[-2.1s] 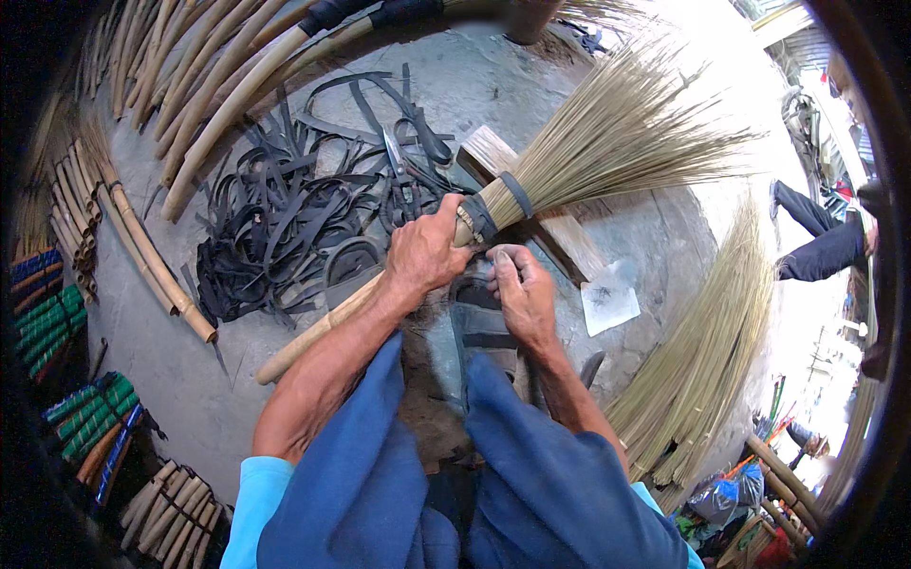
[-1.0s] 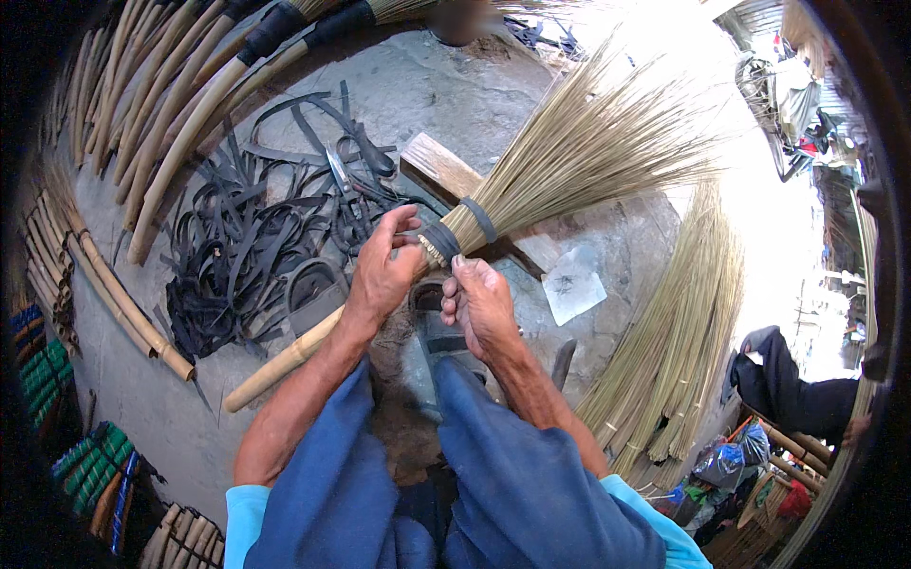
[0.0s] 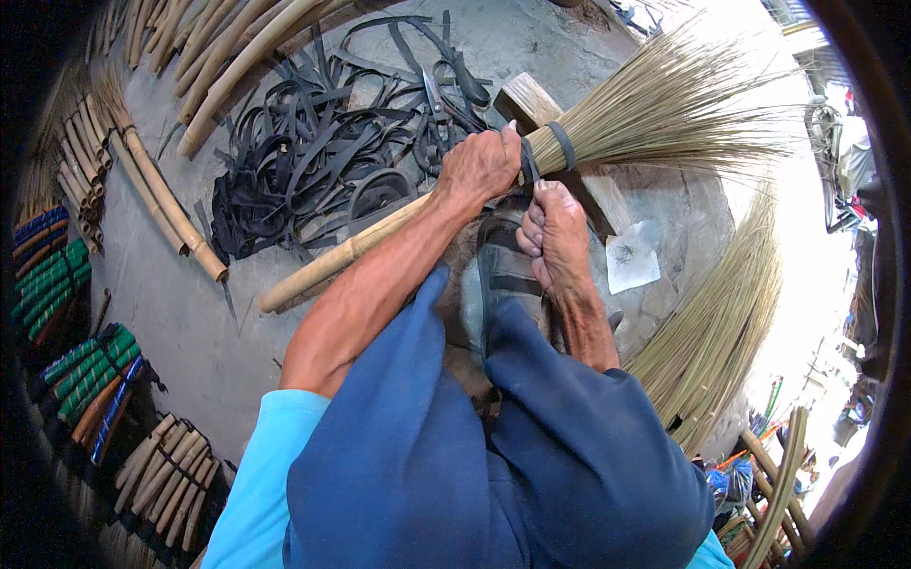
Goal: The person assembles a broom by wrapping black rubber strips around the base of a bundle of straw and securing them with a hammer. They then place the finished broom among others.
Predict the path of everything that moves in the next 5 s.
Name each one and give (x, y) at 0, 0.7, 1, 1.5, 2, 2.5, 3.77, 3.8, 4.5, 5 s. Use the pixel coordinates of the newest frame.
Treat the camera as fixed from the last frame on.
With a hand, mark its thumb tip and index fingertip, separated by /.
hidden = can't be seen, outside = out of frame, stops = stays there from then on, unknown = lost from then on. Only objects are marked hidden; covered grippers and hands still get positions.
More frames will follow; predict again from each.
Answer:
straw broom with bamboo handle: (545, 151) (544, 142) (532, 129) (536, 132) (532, 135) (529, 134) (549, 148) stops
narrow black rubber strip: (528, 162) (525, 152) (511, 137) (505, 134) (505, 139) (508, 147) (525, 157) stops
left hand: (510, 129)/(496, 159) (519, 119)/(504, 145) (521, 117)/(493, 124) (521, 135)/(503, 132) (517, 143)/(508, 135) (514, 144)/(496, 131) (535, 153)/(508, 137) stops
right hand: (540, 178)/(543, 197) (530, 167)/(525, 186) (520, 139)/(518, 150) (526, 144)/(522, 157) (526, 151)/(520, 157) (573, 254)/(574, 253) (620, 255)/(624, 253) (620, 255)/(624, 253) (635, 258)/(632, 256) (633, 257)/(631, 253)

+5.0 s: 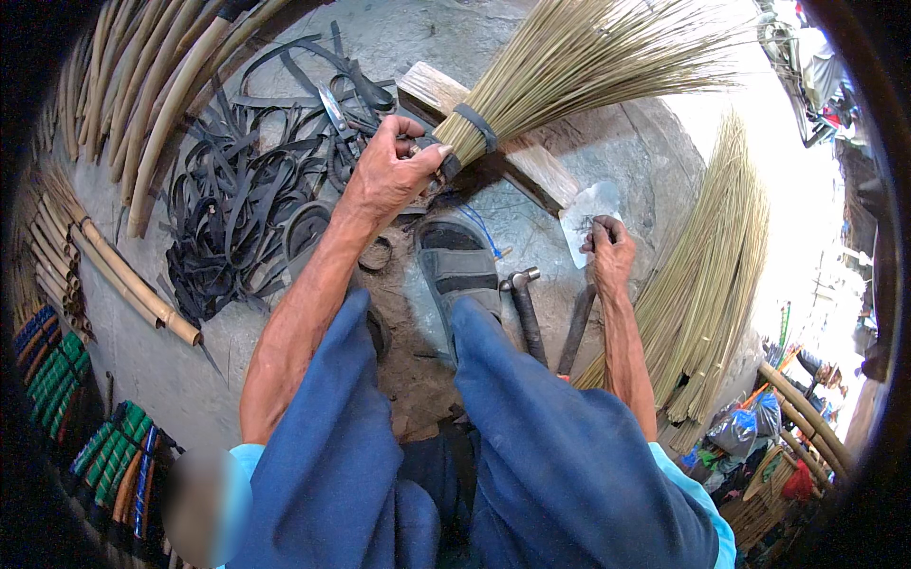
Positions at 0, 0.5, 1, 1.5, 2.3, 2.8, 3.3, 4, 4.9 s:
ball-peen hammer with black grip: (527, 312) (527, 312) (527, 312) (527, 312) (527, 312) (527, 312) (528, 304) (532, 222) (516, 200)
left hand: (443, 150)/(422, 136) (448, 150)/(422, 134) (449, 150)/(420, 135) (448, 151)/(421, 128) (449, 170)/(447, 146) (446, 166)/(442, 145) (448, 166)/(446, 151) (446, 168)/(446, 154) (460, 182)/(434, 128)
right hand: (596, 223)/(593, 219) (553, 199)/(555, 189) (471, 165)/(477, 151) (470, 161)/(481, 150) (461, 162)/(473, 137) (445, 150)/(447, 125) (528, 325)/(543, 306) (515, 257)/(527, 240) (508, 232)/(529, 222)

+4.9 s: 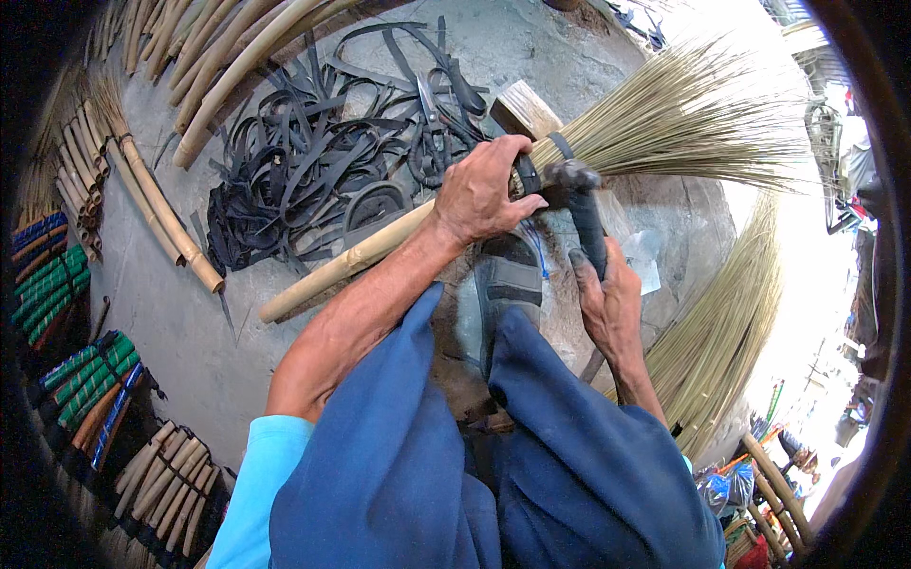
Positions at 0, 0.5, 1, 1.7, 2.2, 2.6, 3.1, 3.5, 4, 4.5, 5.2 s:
ball-peen hammer with black grip: (587, 228) (609, 232) (589, 254) (572, 338) stops
left hand: (536, 199)/(527, 144) (534, 200)/(528, 146) (531, 198)/(519, 144) (533, 195)/(521, 134) (528, 200)/(509, 152) (525, 189)/(504, 157) (535, 204)/(513, 164) (531, 202)/(512, 152) stops
right hand: (574, 254)/(591, 249) (586, 271)/(595, 258) (555, 268)/(569, 255) (574, 359)/(587, 367) (586, 310)/(590, 315) (587, 311)/(589, 313) (629, 297)/(629, 296) (630, 287)/(634, 280) (620, 277)/(622, 267) (635, 271)/(638, 269) (641, 276)/(642, 266)

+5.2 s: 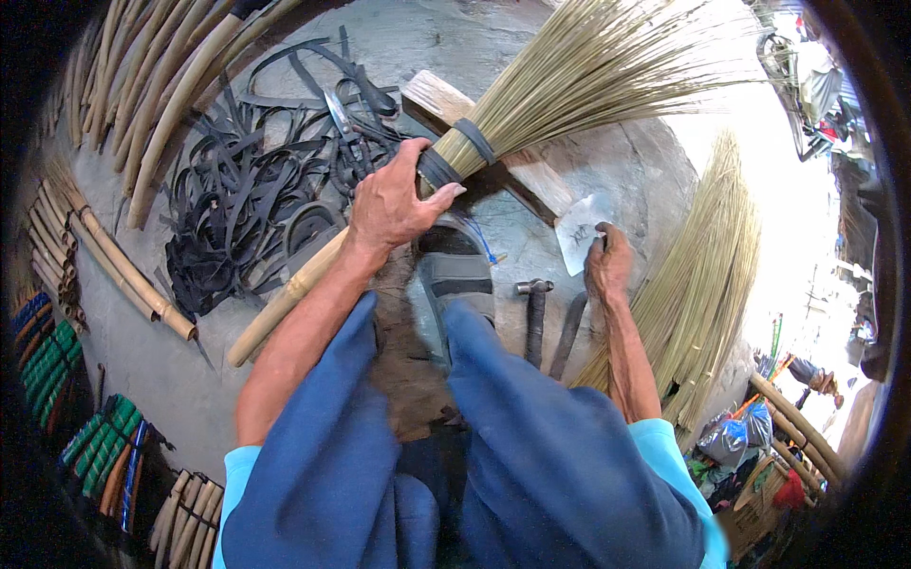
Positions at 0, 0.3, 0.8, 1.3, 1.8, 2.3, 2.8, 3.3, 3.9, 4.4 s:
ball-peen hammer with black grip: (535, 321) (535, 321) (535, 321) (535, 321) (535, 321) (535, 321) (535, 321) (543, 302) (490, 208) (500, 200)
left hand: (458, 188)/(425, 144) (454, 187)/(427, 141) (448, 184)/(430, 142) (450, 185)/(429, 140) (448, 185)/(429, 146) (439, 182)/(434, 161) (445, 179)/(440, 164) stops
right hand: (601, 240)/(600, 230) (611, 244)/(611, 235) (502, 192)/(500, 182) (456, 172)/(468, 169) (454, 171)/(466, 168) (441, 171)/(452, 166) (530, 266)/(546, 255) (544, 325)/(560, 307) (502, 234)/(511, 208) (510, 231)/(523, 204)

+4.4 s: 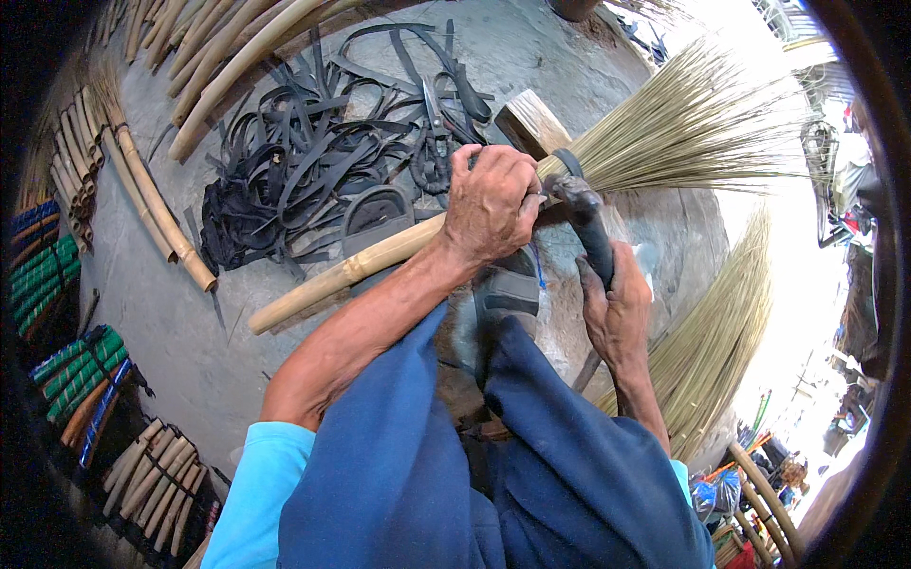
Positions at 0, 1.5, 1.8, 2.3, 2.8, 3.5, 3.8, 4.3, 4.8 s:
straw broom with bamboo handle: (552, 175) (554, 178) (554, 177) (553, 182) (516, 182) stops
ball-peen hammer with black grip: (594, 236) (591, 244) (596, 251) (572, 255) hidden hidden hidden hidden hidden
wide black cloth strip: hidden hidden hidden hidden hidden hidden (239, 211) (182, 232) (158, 168)
left hand: (533, 200)/(533, 185) (538, 220)/(528, 169) (538, 217)/(530, 167) (539, 214)/(524, 161) (484, 214)/(473, 168) (262, 223)/(259, 224) (267, 181)/(255, 185) (151, 194)/(165, 198) (101, 180)/(104, 172)
right hand: (583, 264)/(600, 242) (588, 279)/(596, 255) (580, 269)/(590, 249) (572, 283)/(578, 260) (610, 335)/(615, 323) (730, 533)/(751, 474) (713, 540)/(735, 489) (716, 517)/(739, 469) (740, 505)/(750, 460)

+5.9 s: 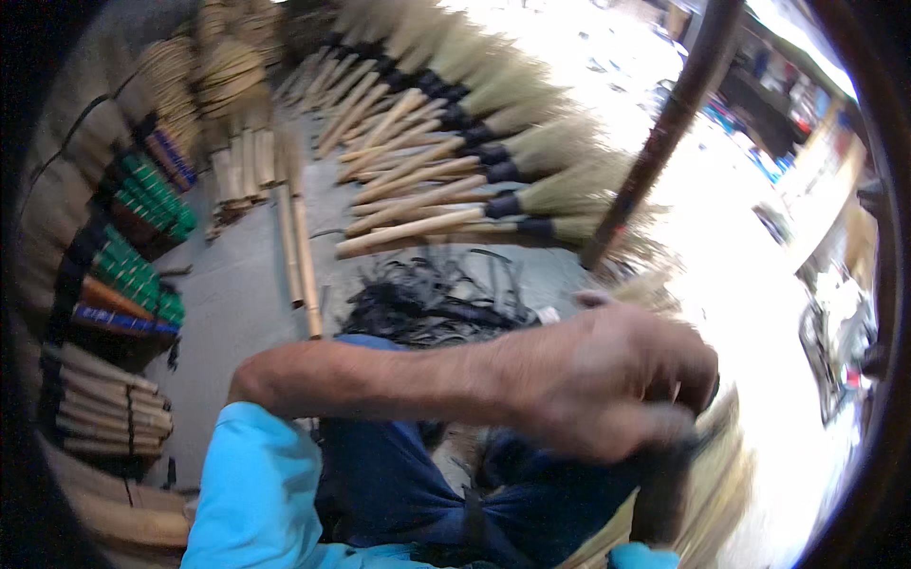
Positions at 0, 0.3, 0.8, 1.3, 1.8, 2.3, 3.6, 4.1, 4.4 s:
wide black cloth strip: (565, 330) (645, 368) (586, 268) (539, 243) (580, 269) (644, 340) (626, 306) (648, 378) (631, 381)
left hand: (660, 431)/(676, 413) (601, 277)/(590, 298) (584, 211)/(602, 221) (516, 179)/(532, 175) (568, 193)/(575, 197) (634, 348)/(634, 340) (653, 284)/(666, 260) (639, 349)/(655, 312) (674, 340)/(666, 345)
right hand: (610, 362)/(610, 332) (649, 334)/(667, 311) (546, 358)/(554, 334) (559, 364)/(571, 319) (623, 319)/(615, 329) (702, 311)/(677, 305) (678, 345)/(668, 330) (713, 353)/(710, 341) (658, 358)/(665, 347)

